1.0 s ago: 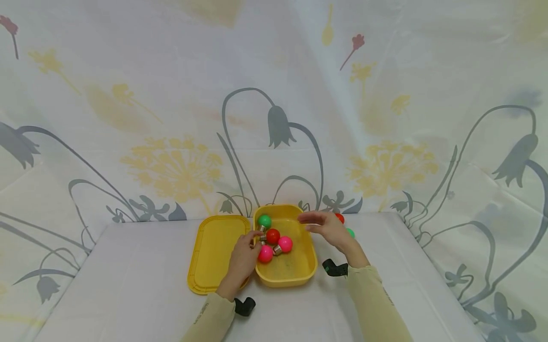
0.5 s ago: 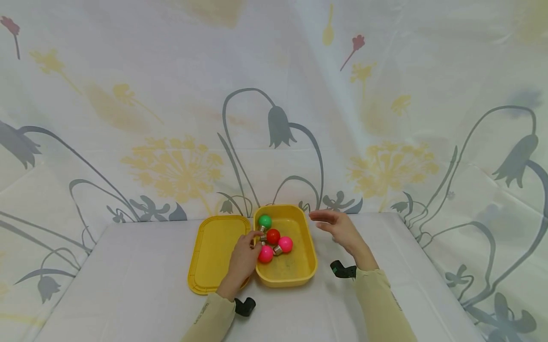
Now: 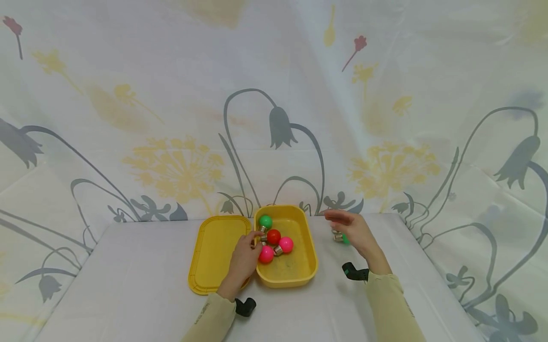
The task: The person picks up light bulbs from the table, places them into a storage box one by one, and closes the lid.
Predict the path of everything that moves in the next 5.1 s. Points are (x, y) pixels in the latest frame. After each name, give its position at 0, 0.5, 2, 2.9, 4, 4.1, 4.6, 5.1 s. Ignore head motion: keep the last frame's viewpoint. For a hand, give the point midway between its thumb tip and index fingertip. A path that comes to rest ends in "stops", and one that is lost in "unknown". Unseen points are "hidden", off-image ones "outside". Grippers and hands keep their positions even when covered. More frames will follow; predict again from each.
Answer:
right hand: (329, 218) (341, 221) (372, 228) (354, 233) (349, 237) stops

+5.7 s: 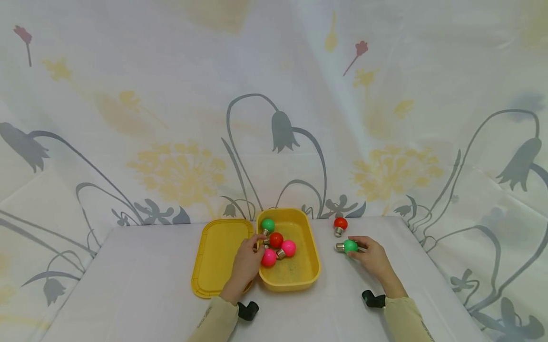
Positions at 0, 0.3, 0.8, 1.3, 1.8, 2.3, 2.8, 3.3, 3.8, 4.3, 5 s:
green light bulb: (348, 247) (349, 247) (349, 247) (349, 245) (348, 243) (348, 241) (347, 238) (343, 237) (340, 236) (334, 236) (323, 235)
right hand: (350, 245) (351, 245) (351, 246) (351, 244) (350, 241) (351, 238) (349, 236) (346, 235) (342, 235) (335, 235) (326, 233)

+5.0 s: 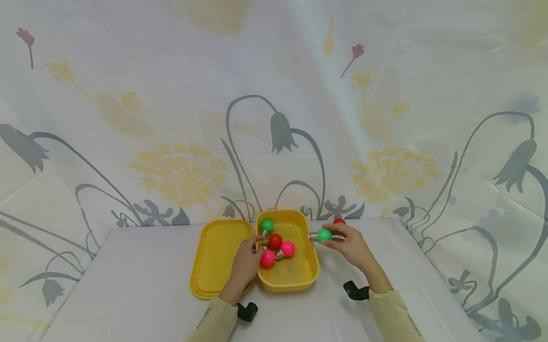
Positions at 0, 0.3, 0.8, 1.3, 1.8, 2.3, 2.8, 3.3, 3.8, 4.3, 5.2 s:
green light bulb: (322, 236) (317, 235) (308, 236) (297, 234) (291, 235) (287, 235) (284, 235) (284, 244) (286, 250) (286, 255) (281, 264)
right hand: (324, 234) (318, 234) (311, 233) (299, 233) (293, 233) (288, 233) (287, 233) (286, 241) (286, 247) (287, 254) (283, 260)

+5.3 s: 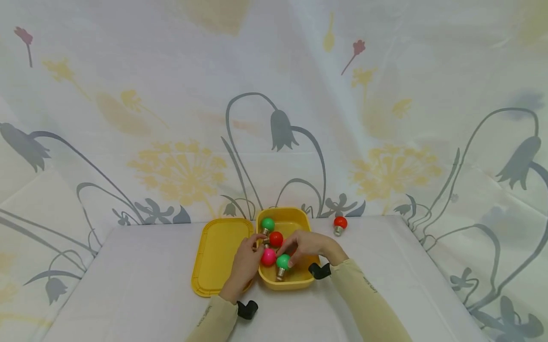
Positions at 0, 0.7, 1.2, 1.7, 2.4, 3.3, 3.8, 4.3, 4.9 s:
green light bulb: (283, 264) (285, 263) (283, 265) (283, 266) (292, 271) stops
right hand: (284, 260) (285, 259) (285, 259) (285, 259) (284, 252) (290, 239) (299, 233) (315, 222) (337, 216)

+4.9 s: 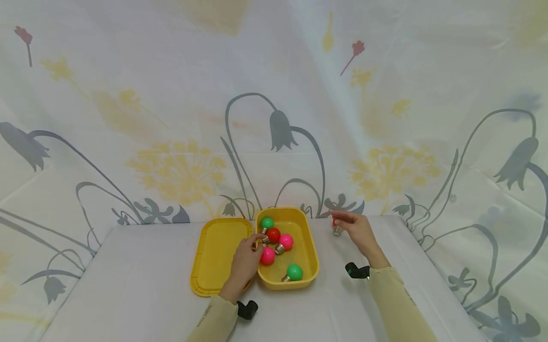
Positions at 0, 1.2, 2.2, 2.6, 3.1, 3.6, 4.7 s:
right hand: (336, 216) (344, 224) (343, 227) (344, 229) (346, 229) (346, 230) (341, 226)

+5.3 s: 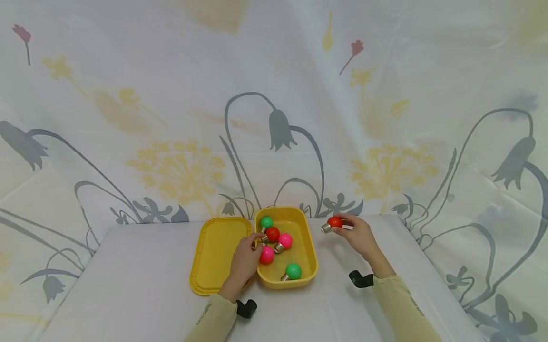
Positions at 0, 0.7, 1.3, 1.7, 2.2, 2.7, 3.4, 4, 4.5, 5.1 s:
red light bulb: (333, 223) (323, 223) (312, 226) (306, 225) (297, 226) (288, 226) (283, 240) (284, 249) (282, 256) (281, 260)
right hand: (335, 221) (324, 222) (314, 224) (307, 224) (297, 225) (289, 225) (283, 238) (285, 248) (285, 254) (282, 259)

